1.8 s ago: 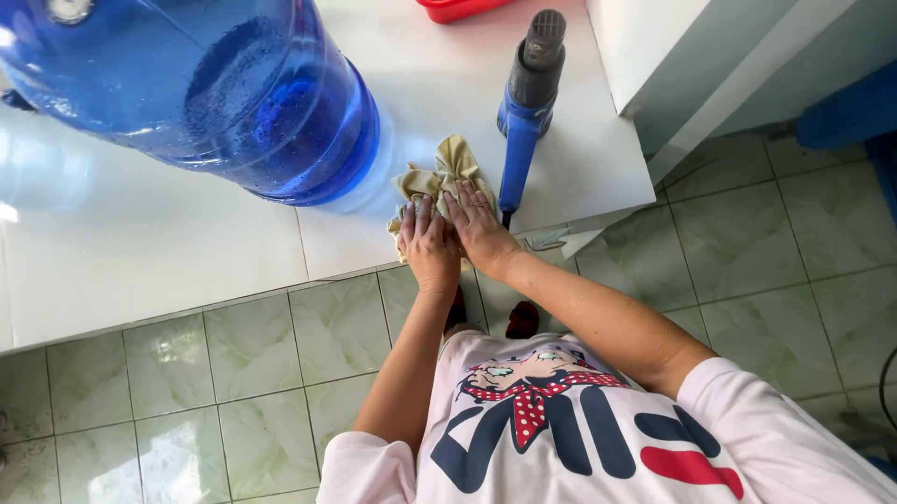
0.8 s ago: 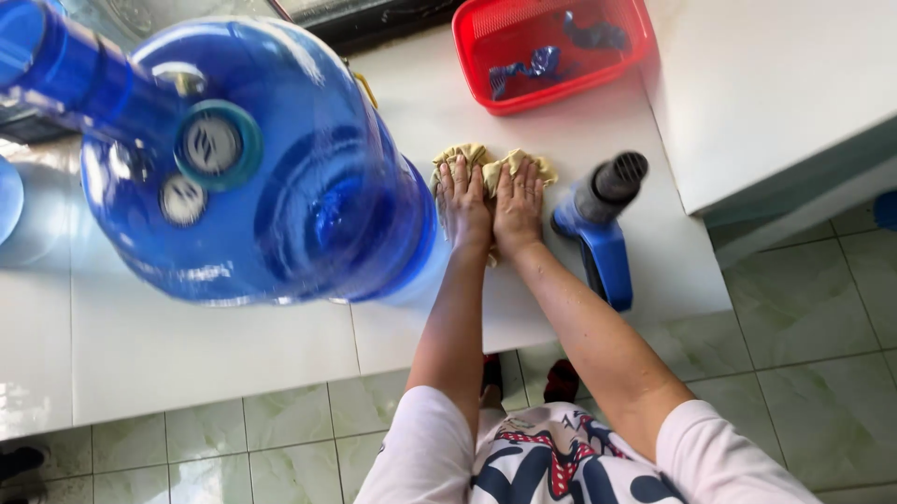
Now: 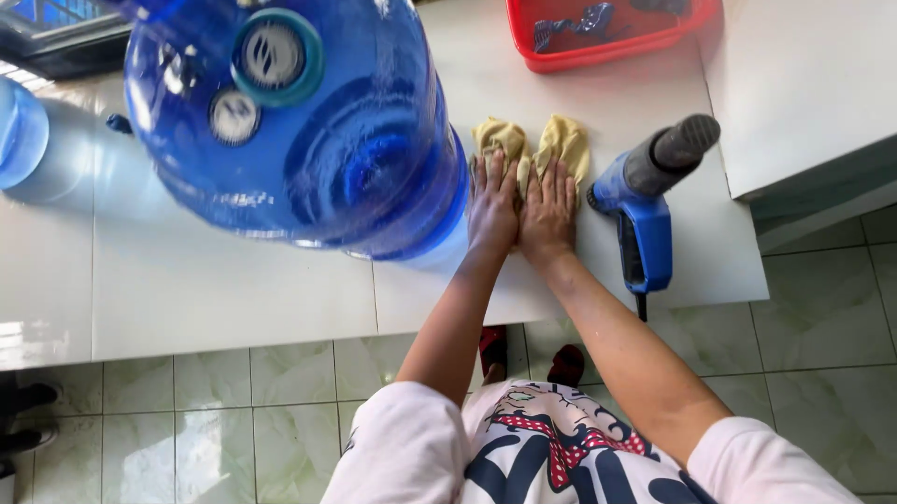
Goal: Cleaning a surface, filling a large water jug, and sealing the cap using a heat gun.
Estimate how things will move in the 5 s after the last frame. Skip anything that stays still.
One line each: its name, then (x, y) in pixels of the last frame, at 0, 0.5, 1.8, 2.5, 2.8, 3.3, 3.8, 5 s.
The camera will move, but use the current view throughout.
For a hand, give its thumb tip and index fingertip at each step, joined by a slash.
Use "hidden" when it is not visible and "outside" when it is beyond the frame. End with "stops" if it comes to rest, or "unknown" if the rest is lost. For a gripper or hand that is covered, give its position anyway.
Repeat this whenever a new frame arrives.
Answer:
yellow cleaning cloth: (528, 161) (461, 303) (249, 231) (213, 215) (235, 280) (224, 285) (202, 132) (230, 287)
left hand: (520, 197)/(515, 159) (448, 329)/(449, 302) (244, 248)/(236, 223) (213, 243)/(200, 222) (229, 312)/(229, 296) (226, 295)/(210, 265) (197, 130)/(190, 106) (238, 306)/(237, 276)
right hand: (522, 199)/(535, 161) (475, 323)/(459, 294) (252, 251)/(242, 216) (233, 242)/(209, 215) (260, 301)/(235, 284) (237, 289)/(229, 252) (203, 132)/(204, 99) (244, 307)/(241, 270)

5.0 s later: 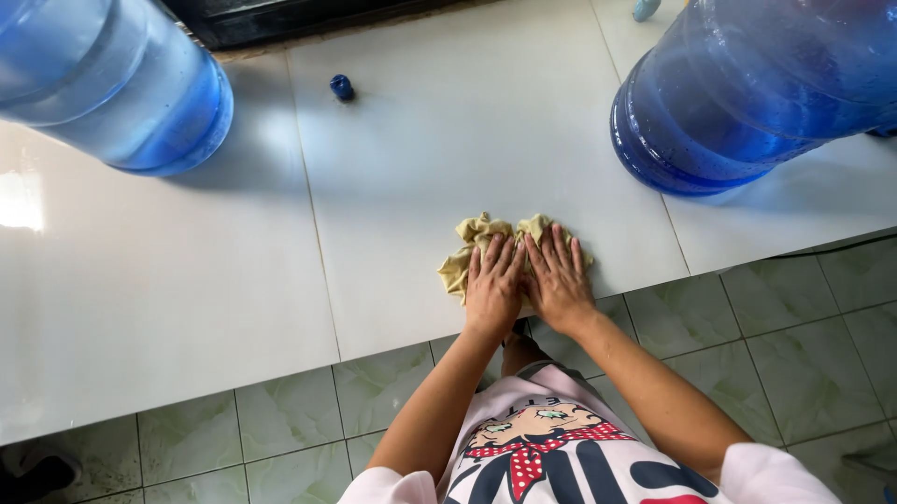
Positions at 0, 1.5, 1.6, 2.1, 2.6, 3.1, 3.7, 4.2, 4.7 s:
yellow cleaning cloth: (509, 255) (528, 217) (518, 237) (516, 198) (551, 225) (744, 225) (522, 284) (407, 197) (399, 148)
left hand: (520, 275)/(522, 242) (525, 246)/(545, 221) (522, 267)/(536, 242) (520, 212)/(525, 183) (573, 240)/(568, 208) (761, 248)/(758, 211) (525, 309)/(522, 282) (404, 205)/(401, 176) (391, 145)/(394, 127)
right hand: (524, 276)/(529, 234) (533, 255)/(559, 217) (527, 273)/(549, 235) (525, 214)/(532, 169) (582, 243)/(580, 196) (762, 247)/(773, 202) (530, 310)/(520, 264) (410, 208)/(401, 161) unknown

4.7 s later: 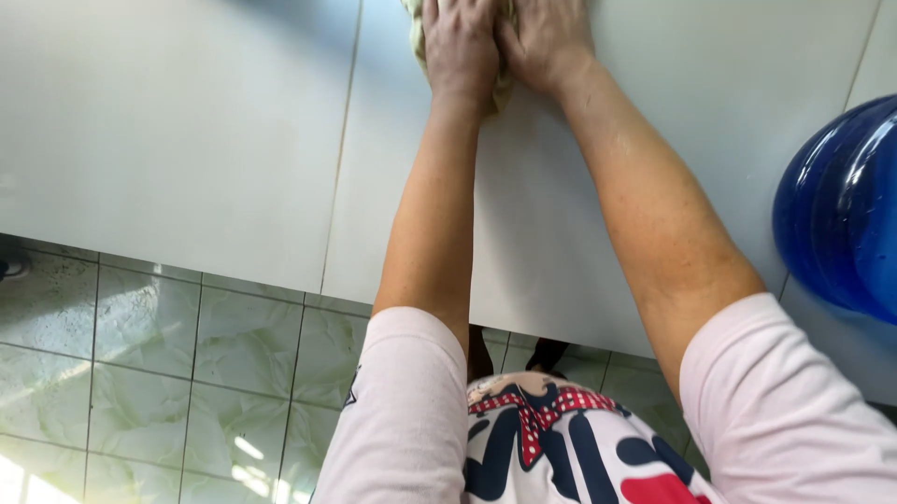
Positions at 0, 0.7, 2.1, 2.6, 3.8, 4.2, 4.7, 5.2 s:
yellow cleaning cloth: (493, 28) (550, 228) hidden (565, 12) (476, 179) (469, 13) (451, 73) (381, 282)
left hand: (485, 20)/outside (549, 256)/(554, 227) unknown

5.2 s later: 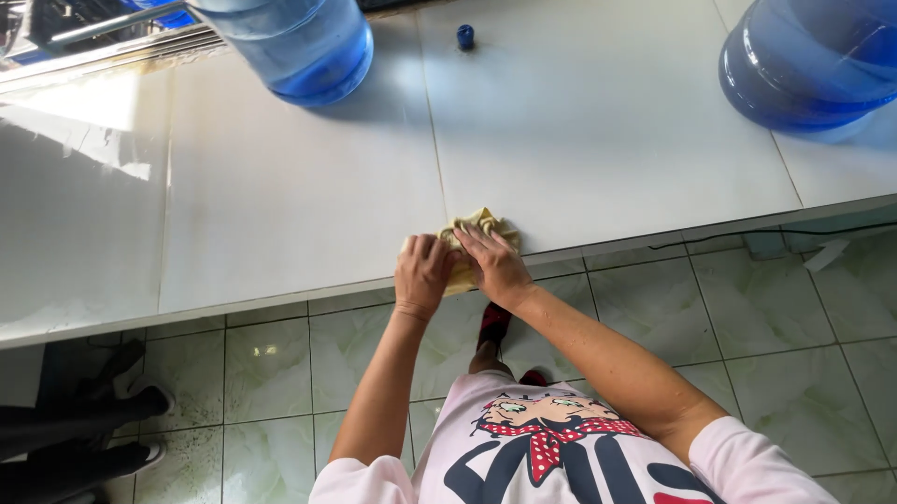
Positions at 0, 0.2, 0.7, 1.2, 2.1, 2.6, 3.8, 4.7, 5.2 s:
yellow cleaning cloth: (464, 248) (428, 237) (438, 131) (432, 81) (361, 248) (347, 205) (289, 260) (285, 93) (292, 76)
left hand: (457, 252)/(446, 248) (436, 240)/(426, 223) (434, 131)/(432, 100) (428, 83)/(434, 56) (373, 245)/(371, 212) (347, 209)/(337, 177) (278, 264)/(277, 235) (274, 109)/(261, 76) (279, 66)/(275, 49)
right hand: (469, 258)/(457, 227) (442, 254)/(441, 211) (441, 142)/(437, 105) (435, 90)/(436, 58) (393, 249)/(379, 221) (351, 217)/(350, 177) (308, 270)/(302, 234) (284, 115)/(281, 77) unknown

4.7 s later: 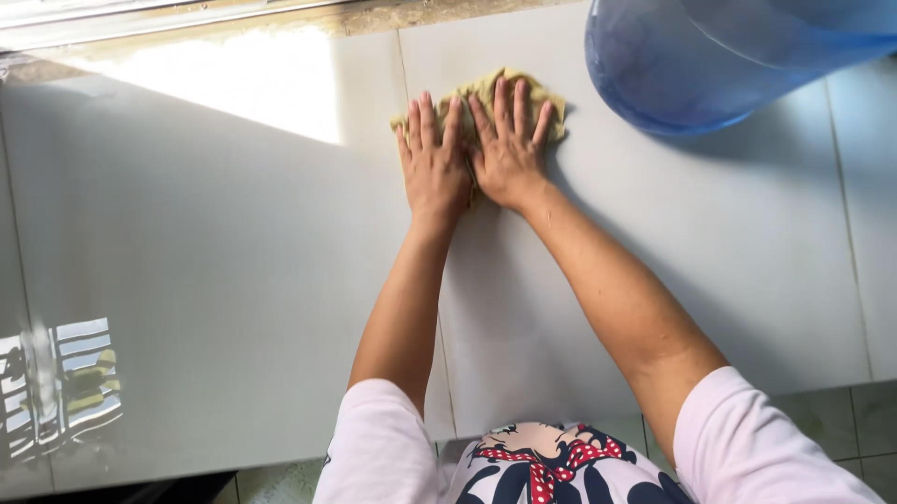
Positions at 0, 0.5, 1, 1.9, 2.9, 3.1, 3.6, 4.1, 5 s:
yellow cleaning cloth: (479, 123) (490, 100) (561, 191) (543, 196) (566, 321) (595, 316) (611, 250) (668, 91) (662, 304)
left hand: (462, 144)/(455, 100) (478, 86)/(474, 61) (559, 199)/(553, 180) (540, 208)/(537, 168) (562, 334)/(562, 305) (596, 335)/(588, 303) (613, 266)/(625, 229) (668, 100)/(684, 63) (670, 320)/(680, 290)

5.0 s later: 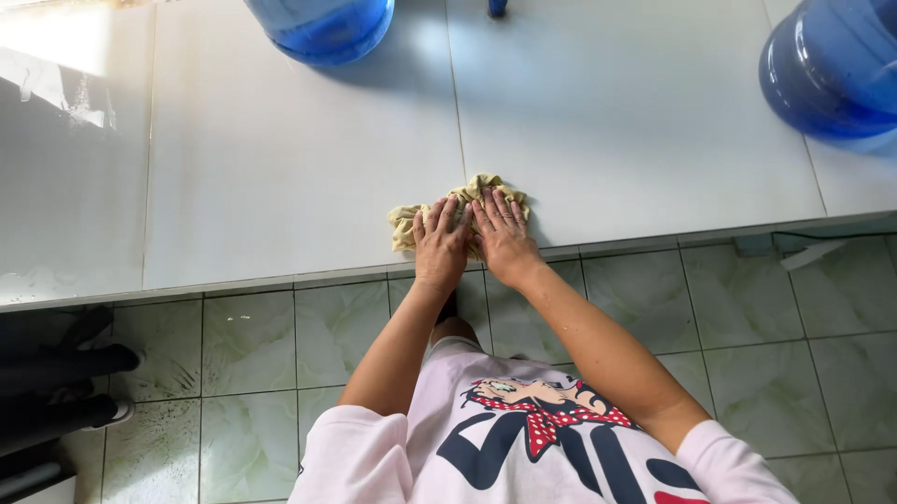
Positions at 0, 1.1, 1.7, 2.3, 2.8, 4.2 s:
yellow cleaning cloth: (461, 218) (471, 42) (526, 228) (530, 116) outside (638, 204)
left hand: (468, 232)/(469, 202) (475, 64)/(475, 32) (537, 238)/(535, 213) (535, 122)/(535, 90) outside (644, 224)/(648, 191)
right hand: (479, 234)/(476, 199) (481, 63)/(483, 29) (549, 240)/(542, 208) (539, 120)/(542, 87) outside (643, 219)/(669, 181)

